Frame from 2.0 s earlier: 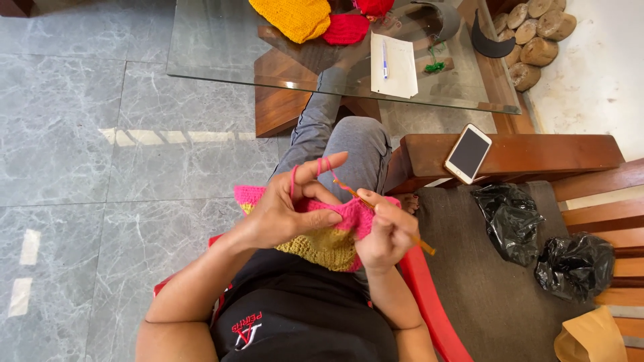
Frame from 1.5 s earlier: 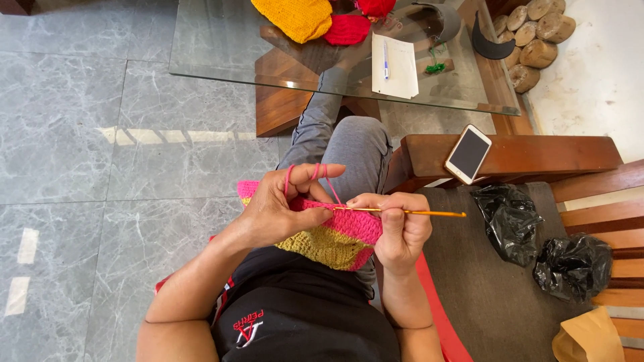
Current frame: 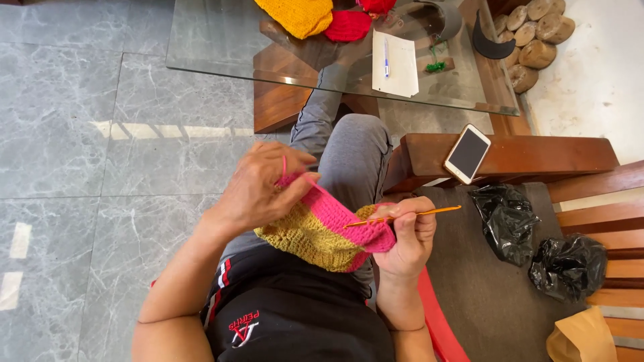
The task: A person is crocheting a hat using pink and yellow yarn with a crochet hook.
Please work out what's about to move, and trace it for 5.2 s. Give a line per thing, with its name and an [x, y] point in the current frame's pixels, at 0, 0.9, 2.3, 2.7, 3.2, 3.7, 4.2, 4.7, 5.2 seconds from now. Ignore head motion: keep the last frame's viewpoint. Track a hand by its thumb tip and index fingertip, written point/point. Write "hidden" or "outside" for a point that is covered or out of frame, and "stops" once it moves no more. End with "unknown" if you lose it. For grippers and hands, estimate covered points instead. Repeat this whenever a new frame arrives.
orange metal crochet hook: [402, 216] [406, 241] [369, 232] [404, 246] [415, 240] [380, 224] [411, 219] [387, 230] [401, 212]
left hand: [316, 176]/[313, 182] [342, 228]/[342, 156] [355, 224]/[326, 158] [340, 233]/[344, 154] [347, 243]/[357, 169] [363, 229]/[351, 159] [290, 206]/[286, 215] [348, 237]/[338, 144] [345, 226]/[352, 174]
right hand: [413, 215]/[397, 216] [408, 247]/[394, 232] [363, 227]/[366, 224] [404, 253]/[394, 238] [423, 246]/[411, 235] [377, 225]/[370, 220] [417, 214]/[403, 213] [367, 228]/[368, 223] [417, 214]/[399, 212]

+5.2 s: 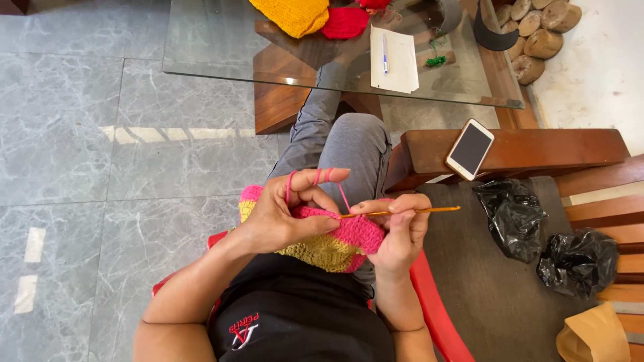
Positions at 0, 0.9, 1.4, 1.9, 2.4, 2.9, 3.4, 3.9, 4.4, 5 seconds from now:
orange metal crochet hook: [399, 212] [387, 251] [393, 228] [389, 226] [361, 236] [356, 238] [355, 236] [400, 258] [398, 224] [394, 232]
left hand: [340, 228]/[346, 175] [340, 214]/[337, 178] [347, 232]/[345, 208] [309, 214]/[292, 226] [352, 233]/[338, 170] [352, 236]/[335, 166] [344, 235]/[335, 170] [334, 228]/[334, 194] [327, 211]/[328, 195] [325, 208]/[317, 131]
right hand: [414, 214]/[397, 212] [377, 254]/[373, 236] [396, 230]/[381, 224] [394, 222]/[381, 223] [344, 231]/[350, 231] [344, 243]/[347, 237] [346, 240]/[347, 235] [398, 266]/[389, 248] [409, 224]/[393, 222] [403, 229]/[389, 230]

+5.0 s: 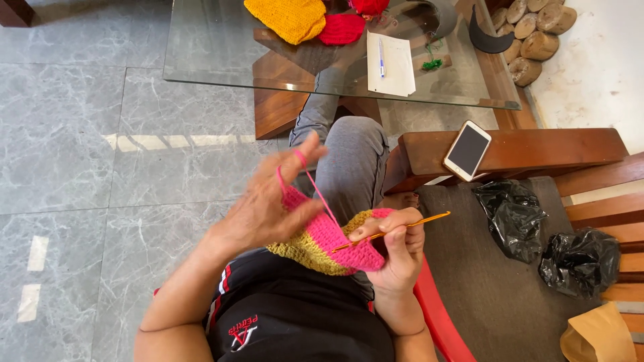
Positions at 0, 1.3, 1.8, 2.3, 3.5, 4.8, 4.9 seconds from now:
orange metal crochet hook: [391, 231] [384, 250] [390, 244] [394, 256] [391, 226] [393, 221] [394, 233]
left hand: [323, 208]/[314, 133] [348, 236]/[307, 150] [335, 238]/[322, 145] [335, 242]/[338, 165] [337, 233]/[340, 169] [324, 232]/[334, 196] [322, 227]/[332, 194]
right hand: [401, 228]/[387, 230] [379, 244]/[374, 244] [390, 252]/[379, 239] [393, 263]/[383, 246] [387, 225]/[377, 219] [401, 220]/[385, 218] [388, 233]/[380, 222]

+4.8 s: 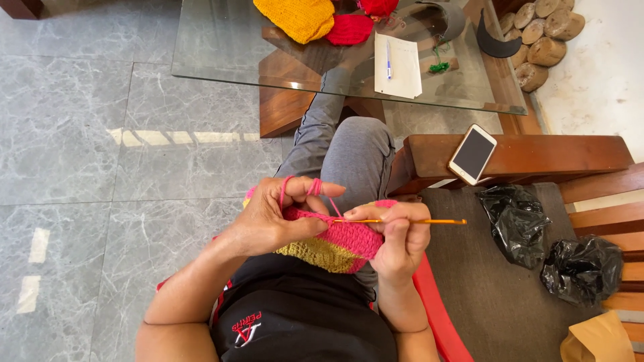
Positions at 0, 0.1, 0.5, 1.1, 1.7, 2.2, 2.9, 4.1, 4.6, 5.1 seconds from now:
orange metal crochet hook: [399, 221] [399, 233] [372, 234] [377, 227] [373, 233] [384, 238] [378, 238] [397, 224] [402, 195] [400, 201]
left hand: [329, 230]/[341, 194] [327, 225]/[338, 192] [346, 221]/[347, 174] [347, 218]/[320, 144] [340, 235]/[331, 150] [351, 234]/[347, 165] [333, 223]/[339, 159] [330, 223]/[342, 194] [326, 204]/[325, 197] [319, 227]/[333, 155]
right hand: [407, 221]/[391, 218] [393, 232]/[386, 221] [356, 233]/[359, 223] [372, 228]/[366, 218] [372, 242]/[361, 225] [383, 241]/[372, 227] [372, 244]/[368, 228] [405, 227]/[392, 222] [413, 193]/[397, 195] [414, 197]/[395, 199]

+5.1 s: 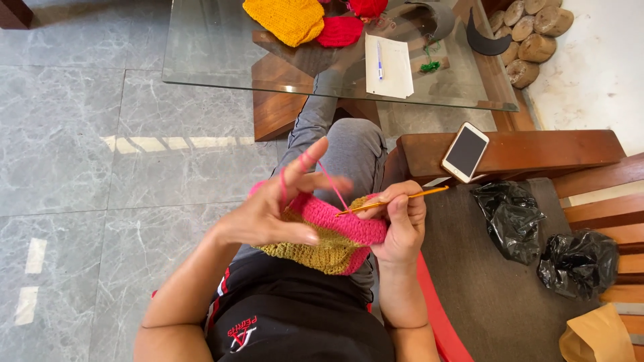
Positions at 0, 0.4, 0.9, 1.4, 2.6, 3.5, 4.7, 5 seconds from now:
orange metal crochet hook: [392, 200] [375, 199] [386, 196] [359, 237] [386, 215] [385, 250] [394, 242] [393, 251]
left hand: [310, 229]/[322, 157] [341, 229]/[331, 156] [323, 219]/[327, 167] [329, 205]/[325, 171] [304, 176]/[290, 186] [326, 229]/[325, 157] [317, 224]/[330, 194] [316, 225]/[329, 195]
right hand: [406, 196]/[388, 199] [376, 205]/[369, 195] [398, 193]/[384, 195] [345, 231]/[347, 222] [394, 213]/[379, 213] [383, 248]/[382, 240] [394, 245]/[383, 234] [392, 257]/[385, 242]

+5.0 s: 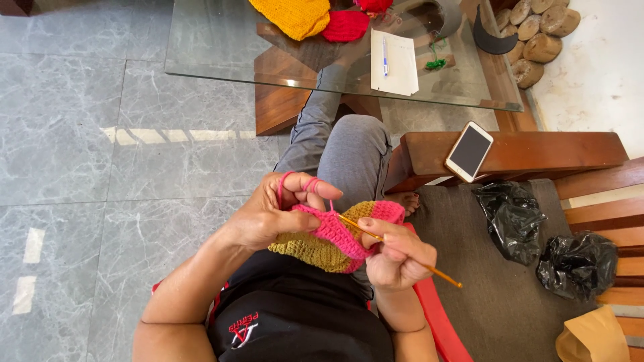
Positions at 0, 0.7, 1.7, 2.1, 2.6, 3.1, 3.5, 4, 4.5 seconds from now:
orange metal crochet hook: [399, 250] [393, 217] [392, 206] [389, 203] [373, 226] [374, 222] [403, 222] [399, 244] [405, 236]
left hand: [322, 222]/[336, 192] [339, 224]/[345, 194] [319, 207]/[319, 197] [280, 232]/[328, 191] [354, 230]/[341, 164] [347, 239]/[355, 183] [338, 236]/[350, 181] [325, 226]/[342, 184] [338, 228]/[347, 185]
right hand: [398, 256]/[390, 241] [404, 216]/[390, 214] [403, 198]/[392, 201] [402, 196]/[390, 199] [361, 220]/[361, 214] [384, 224]/[371, 217] [416, 225]/[400, 217] [400, 254]/[387, 241] [410, 240]/[398, 229]

